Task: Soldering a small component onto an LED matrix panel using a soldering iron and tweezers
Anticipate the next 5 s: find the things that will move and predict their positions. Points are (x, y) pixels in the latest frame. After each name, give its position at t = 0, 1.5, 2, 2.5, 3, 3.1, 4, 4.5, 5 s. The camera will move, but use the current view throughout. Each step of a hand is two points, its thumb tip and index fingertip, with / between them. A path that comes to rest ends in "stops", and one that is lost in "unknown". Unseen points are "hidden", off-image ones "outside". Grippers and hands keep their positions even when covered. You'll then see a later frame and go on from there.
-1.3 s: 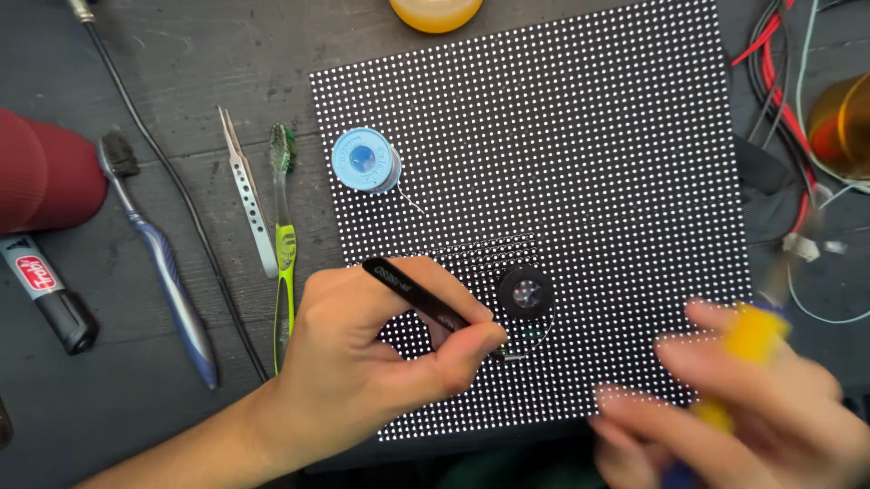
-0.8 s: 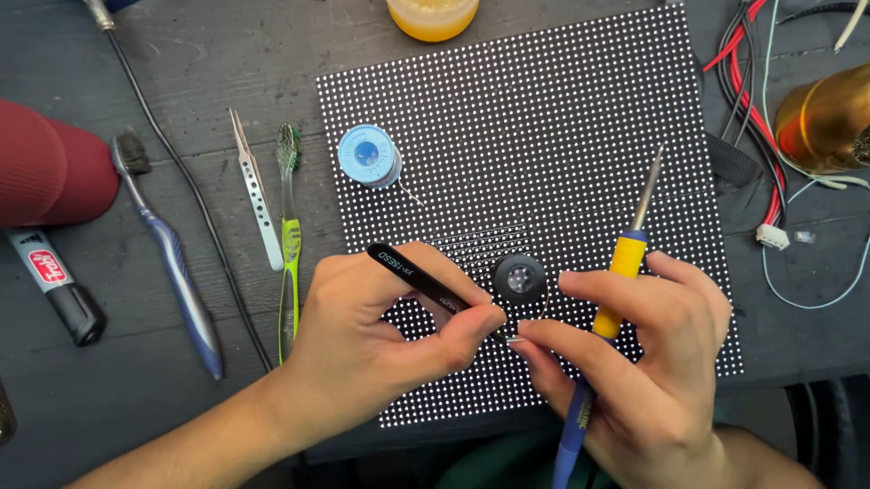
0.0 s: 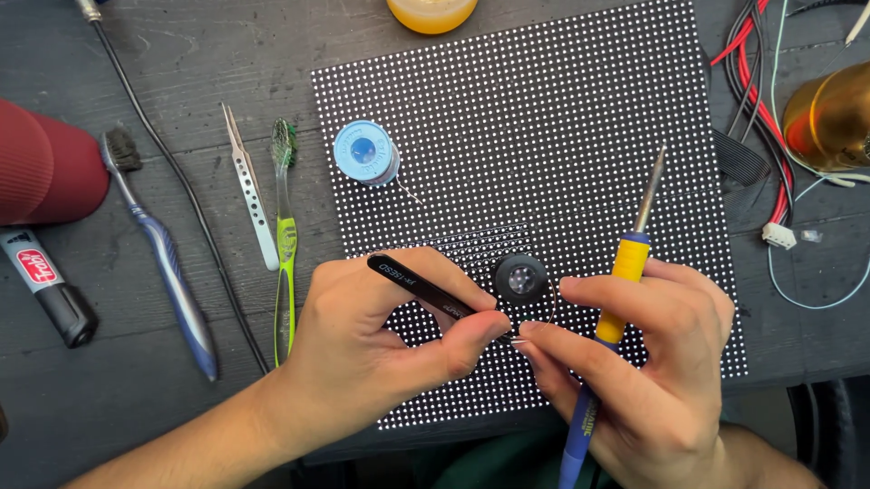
black tweezers: (440, 299) (468, 277) stops
yellow and blue soldering iron: (627, 272) (614, 449) (596, 439) (588, 438) (587, 443) (586, 443) (586, 447) (585, 444) (585, 438)
left hand: (502, 323)/(489, 314) (510, 309)/(501, 276) stops
right hand: (532, 347)/(534, 332) (633, 469)/(609, 430) (601, 478)/(590, 441) (582, 475)/(583, 440) (583, 479)/(577, 447) (584, 479)/(578, 441) (583, 481)/(572, 440) (590, 481)/(574, 434) (585, 472)/(574, 451)

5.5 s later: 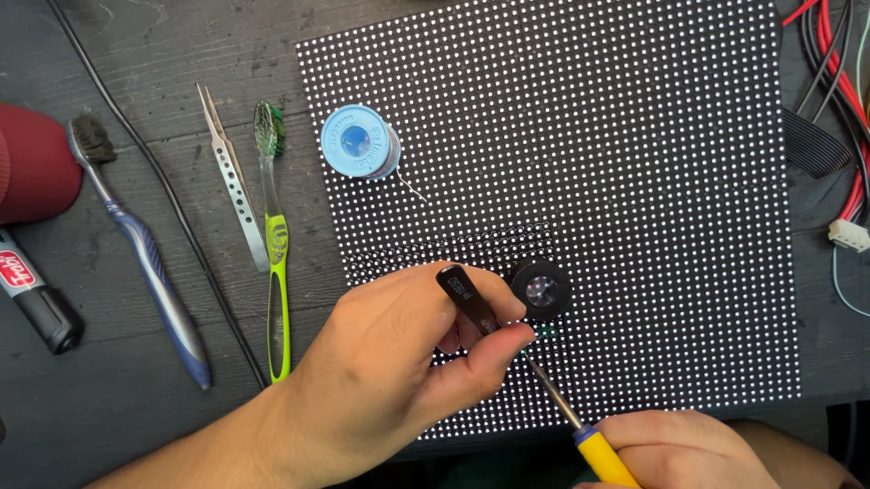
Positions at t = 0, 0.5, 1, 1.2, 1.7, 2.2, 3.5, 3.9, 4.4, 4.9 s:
black tweezers: (476, 307) (475, 309) (476, 309) (476, 311) (477, 316) (472, 315) (454, 287) (456, 286) (448, 282) (458, 283)
yellow and blue soldering iron: (605, 459) (636, 465) (651, 468) (653, 468) (652, 467) (644, 465) (714, 342) (670, 327) (669, 359) (836, 405)
left hand: (526, 341)/(511, 309) (528, 342)/(511, 307) (528, 343)/(515, 311) (527, 349)/(515, 311) (528, 350)/(512, 318) (527, 350)/(509, 320) (514, 350)/(489, 329) (512, 368)/(491, 337) (507, 357)/(479, 338) (516, 361)/(491, 343)
right hand: outside/(601, 472) (684, 487)/(636, 434) outside/(643, 432) outside/(647, 434) outside/(645, 430) outside/(644, 445) (535, 414)/(580, 371) (545, 398)/(545, 383) (571, 450)/(566, 417) (757, 467)/(821, 366)

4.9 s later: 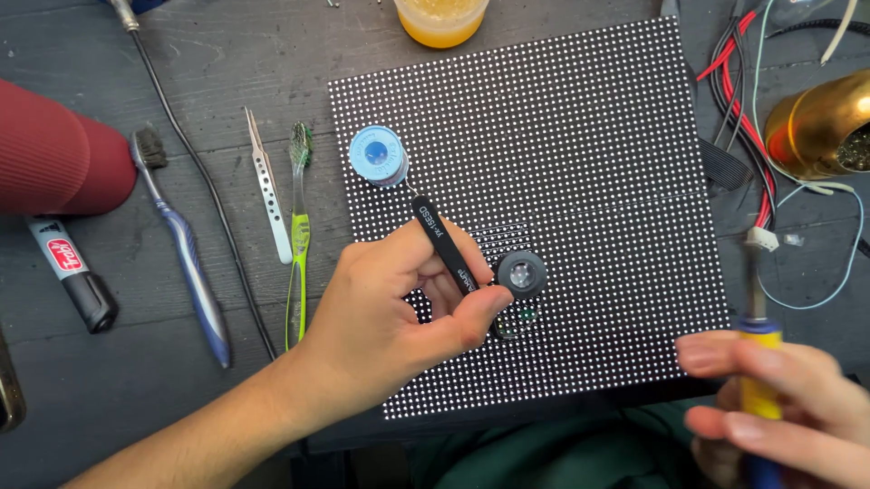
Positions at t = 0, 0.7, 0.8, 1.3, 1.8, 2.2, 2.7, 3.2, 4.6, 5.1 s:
black tweezers: (455, 265) (404, 221) (419, 228) (435, 253) stops
yellow and blue soldering iron: (759, 364) (745, 402) (739, 432) (648, 453) (625, 432) (600, 409) (584, 405) (582, 407) (595, 409) (594, 409)
blue solder wire spool: (378, 155) (378, 155) (378, 155) (378, 155) (434, 293) (427, 347) (431, 319) (429, 314) (428, 311) (423, 307)
left hand: (504, 299)/(485, 285) (447, 271)/(430, 266) (459, 283)/(441, 208) (395, 226)/(368, 111) (438, 336)/(464, 281) (462, 335)/(468, 324) (453, 307)/(457, 300) (434, 291)/(443, 294) (406, 282)/(425, 301) (408, 280)/(418, 303)
right hand: (706, 426)/(744, 331) (761, 443)/(762, 367) outside/(774, 464) outside/(668, 475) outside/(640, 454) (622, 434)/(610, 421) (595, 426)/(587, 415) (587, 427)/(588, 398) (600, 424)/(600, 393) (614, 413)/(601, 394)

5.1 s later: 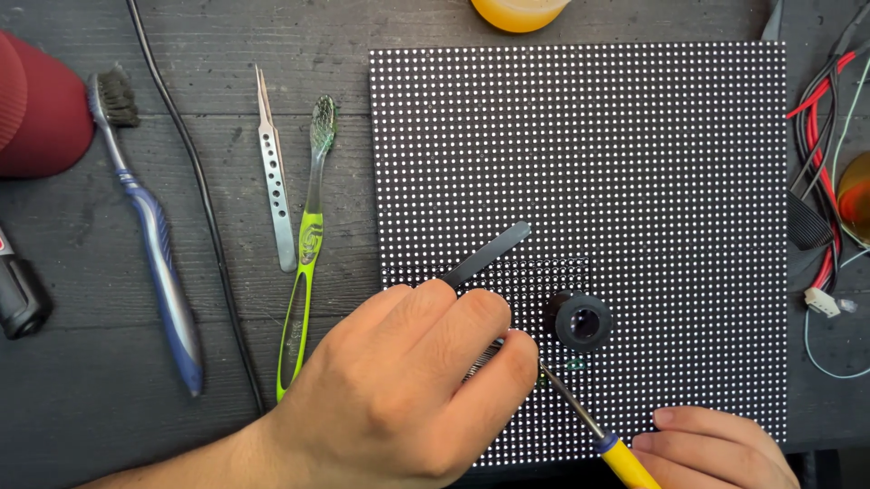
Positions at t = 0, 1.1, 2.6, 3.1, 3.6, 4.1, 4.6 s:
black tweezers: (468, 269) (468, 269) (468, 269) (468, 269) (456, 285) (502, 300) (472, 293)
blue solder wire spool: (485, 356) (488, 363) (461, 317) (449, 204) (439, 199) stops
left hand: (497, 336)/(495, 361) (488, 336)/(481, 372) (467, 324)/(495, 306) (470, 247)/(477, 178) (458, 346)/(487, 285) (576, 406)/(560, 356) (559, 365)/(570, 337)
right hand: (651, 474)/(638, 450) (647, 470)/(643, 446) (649, 474)/(636, 450) outside outside outside outside

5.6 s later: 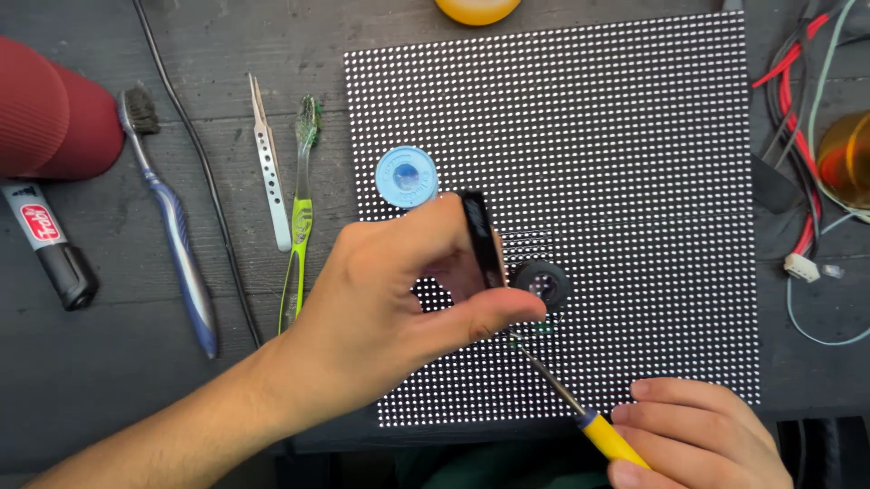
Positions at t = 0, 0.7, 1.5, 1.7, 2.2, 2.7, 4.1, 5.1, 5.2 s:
black tweezers: (488, 265) (534, 266) (531, 272) stops
yellow and blue soldering iron: (610, 443) (719, 438) (706, 436) stops
left hand: (533, 319)/(483, 290) (601, 304)/(548, 285) (594, 310)/(535, 287) (593, 308)/(534, 285) (589, 306)/(533, 284) (588, 306)/(530, 289) stops
right hand: (613, 467)/(613, 458) (755, 482)/(743, 467) (742, 479)/(731, 468) (742, 482)/(730, 471) (739, 481)/(732, 474) stops

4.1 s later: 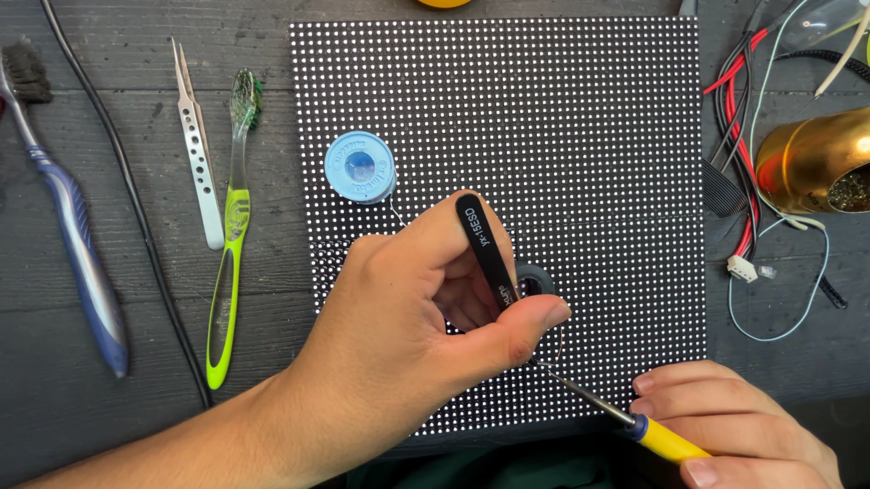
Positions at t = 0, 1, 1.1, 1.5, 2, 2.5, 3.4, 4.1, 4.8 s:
black tweezers: (499, 277) (499, 279) (499, 280) (499, 280) (495, 280) (467, 287) (461, 308) (480, 306) (480, 308)
yellow and blue soldering iron: (669, 443) (668, 442) (668, 442) (668, 443) (673, 442) (647, 488) (586, 481) (556, 484) (567, 473)
left hand: (562, 312)/(501, 294) (565, 314)/(503, 295) (565, 314)/(503, 295) (563, 313)/(502, 294) (561, 316)/(500, 301) (530, 310)/(504, 290) (522, 321)/(487, 299) (544, 321)/(512, 297) (544, 319)/(514, 305)
right hand: (699, 485)/(694, 478) (695, 482)/(691, 476) (695, 484)/(690, 477) (697, 482)/(692, 476) (699, 482)/(699, 478) outside/(647, 486) outside/(585, 451) (577, 477)/(545, 459) outside/(569, 450)

